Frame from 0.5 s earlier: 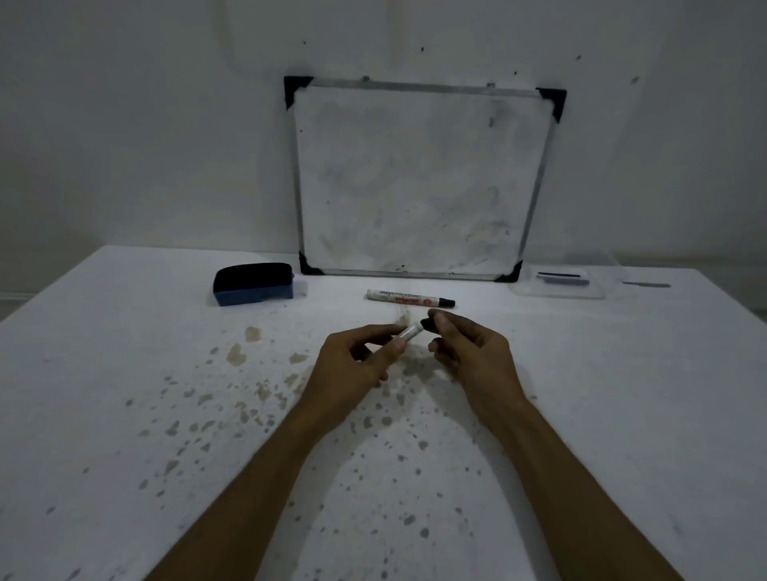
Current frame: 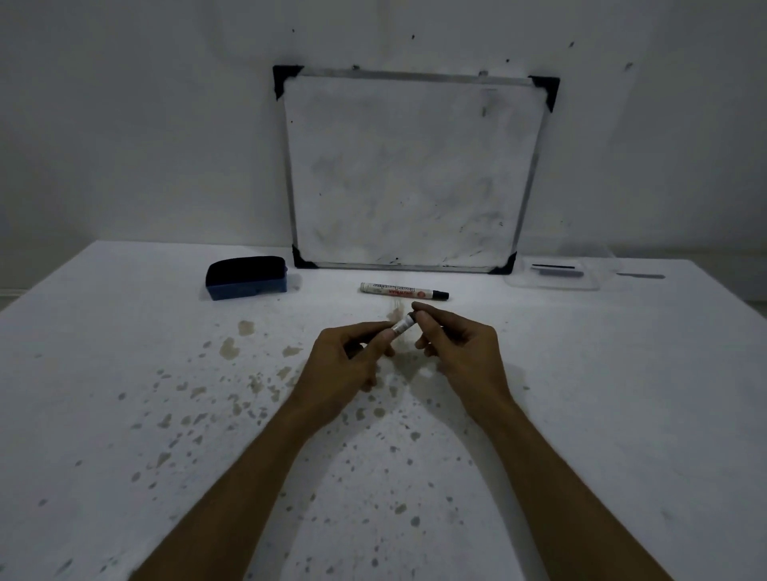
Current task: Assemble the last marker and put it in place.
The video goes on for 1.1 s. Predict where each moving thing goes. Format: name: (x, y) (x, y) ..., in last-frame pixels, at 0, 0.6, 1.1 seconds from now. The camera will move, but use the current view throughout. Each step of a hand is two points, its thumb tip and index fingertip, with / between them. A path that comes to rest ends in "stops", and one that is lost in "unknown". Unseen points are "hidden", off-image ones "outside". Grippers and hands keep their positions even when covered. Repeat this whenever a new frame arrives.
left hand: (388, 331)/(395, 320) (380, 322)/(390, 345) (368, 307)/(382, 311)
right hand: (426, 317)/(419, 306) (414, 317)/(408, 299) (395, 332)/(401, 324)

